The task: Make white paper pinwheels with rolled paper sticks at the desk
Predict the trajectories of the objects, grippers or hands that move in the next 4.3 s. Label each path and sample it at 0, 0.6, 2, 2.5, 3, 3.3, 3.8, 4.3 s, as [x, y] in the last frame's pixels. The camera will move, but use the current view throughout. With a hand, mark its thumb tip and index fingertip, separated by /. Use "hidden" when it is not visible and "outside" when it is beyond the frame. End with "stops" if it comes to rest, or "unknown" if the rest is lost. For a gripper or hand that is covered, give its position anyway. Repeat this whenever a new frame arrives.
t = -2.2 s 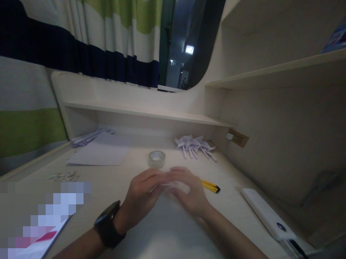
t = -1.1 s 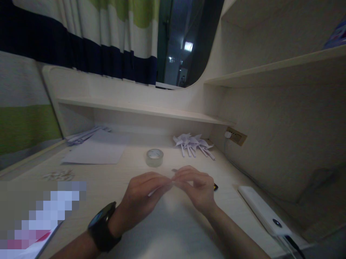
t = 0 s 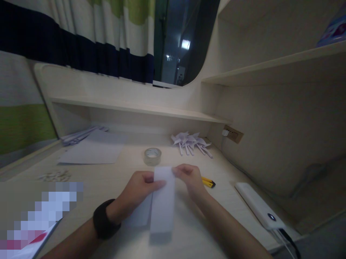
folded white paper sheet: [157, 201] [155, 200] [155, 199] [152, 193] [149, 190] [148, 190] [147, 192] [146, 192]
left hand: [166, 182]/[167, 186] [165, 179]/[166, 183] [162, 178]/[164, 180] [159, 172]/[158, 176] [156, 170]/[155, 174] [156, 169]/[153, 173] [156, 171]/[154, 176] [154, 173]/[150, 177]
right hand: [173, 170]/[173, 173] [168, 172]/[168, 178] [166, 176]/[165, 181] [161, 180]/[166, 190] [158, 182]/[165, 193] [157, 185]/[164, 194] [157, 183]/[160, 193] [157, 185]/[159, 197]

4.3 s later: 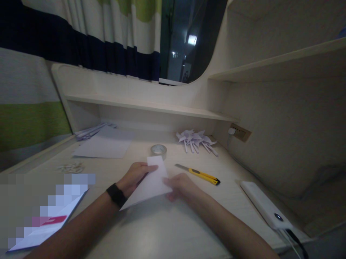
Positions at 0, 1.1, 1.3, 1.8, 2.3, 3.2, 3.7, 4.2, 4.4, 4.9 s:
folded white paper sheet: [152, 185] [156, 189] [160, 193] [175, 205] [166, 199] [169, 191] [170, 191] [176, 186] [169, 187] [169, 206]
left hand: [160, 168]/[157, 172] [163, 171]/[162, 174] [166, 173]/[166, 175] [166, 178]/[162, 184] [159, 177]/[154, 183] [162, 177]/[160, 181] [163, 178]/[161, 183] [148, 173]/[145, 179] [156, 169]/[154, 174] [165, 190]/[159, 197]
right hand: [163, 180]/[165, 191] [169, 173]/[170, 179] [170, 173]/[170, 175] [172, 186]/[170, 185] [176, 185]/[175, 185] [170, 175]/[173, 176] [172, 175]/[173, 175] [176, 171]/[179, 171] [171, 172]/[173, 173] [168, 189]/[167, 190]

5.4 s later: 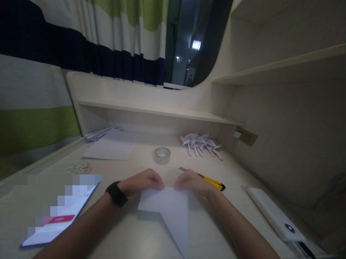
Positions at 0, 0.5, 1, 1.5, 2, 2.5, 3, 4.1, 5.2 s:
folded white paper sheet: [169, 205] [162, 196] [167, 200] [175, 189] [169, 195] [168, 199] [162, 186] [168, 201] [164, 187]
left hand: [164, 189]/[163, 192] [157, 182]/[153, 189] [160, 186]/[157, 190] [151, 176]/[149, 182] [161, 177]/[156, 185] [162, 180]/[157, 186] [156, 170]/[152, 178] [163, 186]/[161, 191] [158, 177]/[156, 182]
right hand: [177, 190]/[176, 190] [178, 176]/[175, 177] [170, 181]/[174, 186] [179, 173]/[182, 178] [172, 180]/[174, 183] [175, 186]/[177, 188] [172, 186]/[171, 169] [171, 187]/[171, 186] [180, 179]/[176, 171]

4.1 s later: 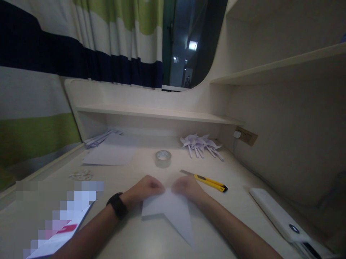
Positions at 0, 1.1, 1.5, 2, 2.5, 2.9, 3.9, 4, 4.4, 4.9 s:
folded white paper sheet: [170, 205] [166, 191] [168, 193] [172, 198] [183, 181] [172, 188] [166, 187] [165, 187] [170, 199] [174, 200]
yellow utility knife: [208, 182] [208, 182] [208, 182] [208, 182] [208, 182] [208, 182] [208, 182] [208, 182] [202, 180] [203, 177]
left hand: [165, 190]/[164, 195] [159, 181]/[158, 186] [161, 182]/[158, 189] [165, 186]/[162, 193] [157, 175]/[156, 180] [162, 175]/[160, 181] unknown
right hand: [173, 191]/[173, 190] [181, 183]/[177, 175] [173, 183]/[173, 173] [175, 179]/[178, 181] [188, 167]/[188, 169] [179, 176]/[180, 177] [187, 169]/[187, 171] [186, 171]/[187, 173] [204, 181]/[204, 176] [202, 180]/[202, 178]

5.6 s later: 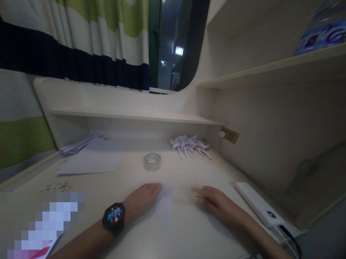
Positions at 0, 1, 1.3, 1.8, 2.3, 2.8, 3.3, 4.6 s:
folded white paper sheet: [164, 201] [166, 203] [168, 209] [166, 218] [166, 220] [166, 220] [166, 221] [163, 214]
yellow utility knife: [198, 194] [183, 191] [181, 191] [180, 192] [182, 194] [180, 195] [180, 195] [191, 191]
left hand: [153, 196]/[162, 188] [157, 203]/[164, 198] [166, 196]/[169, 191] [169, 204]/[170, 189] [169, 207]/[171, 190] unknown
right hand: [202, 200]/[192, 192] [186, 196]/[179, 194] [185, 197]/[179, 195] [185, 197]/[178, 194] [185, 198]/[179, 193] [185, 199]/[181, 197] [185, 199]/[182, 199] [195, 194]/[192, 192]

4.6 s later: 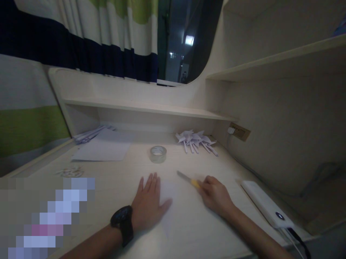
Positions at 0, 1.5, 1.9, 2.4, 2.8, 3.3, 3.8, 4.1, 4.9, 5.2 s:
folded white paper sheet: [167, 204] [155, 216] [152, 217] [152, 218] [159, 195] [159, 196] [161, 200] [163, 201] stops
yellow utility knife: [196, 184] [191, 187] [189, 190] [187, 191] [184, 197] [184, 201] [183, 203] stops
left hand: [169, 199]/[161, 179] [150, 200]/[155, 193] [146, 207]/[153, 198] [143, 209]/[150, 200] [141, 191]/[146, 186] [142, 192]/[149, 188] [154, 193]/[165, 184] [163, 199]/[173, 190] stops
right hand: [199, 188]/[196, 186] [197, 195]/[190, 185] [192, 196]/[186, 189] [191, 199]/[185, 190] [189, 202]/[182, 195] [187, 203]/[180, 198] [186, 204]/[178, 200] [186, 206]/[179, 202] [188, 208]/[180, 202] [189, 209]/[181, 203]

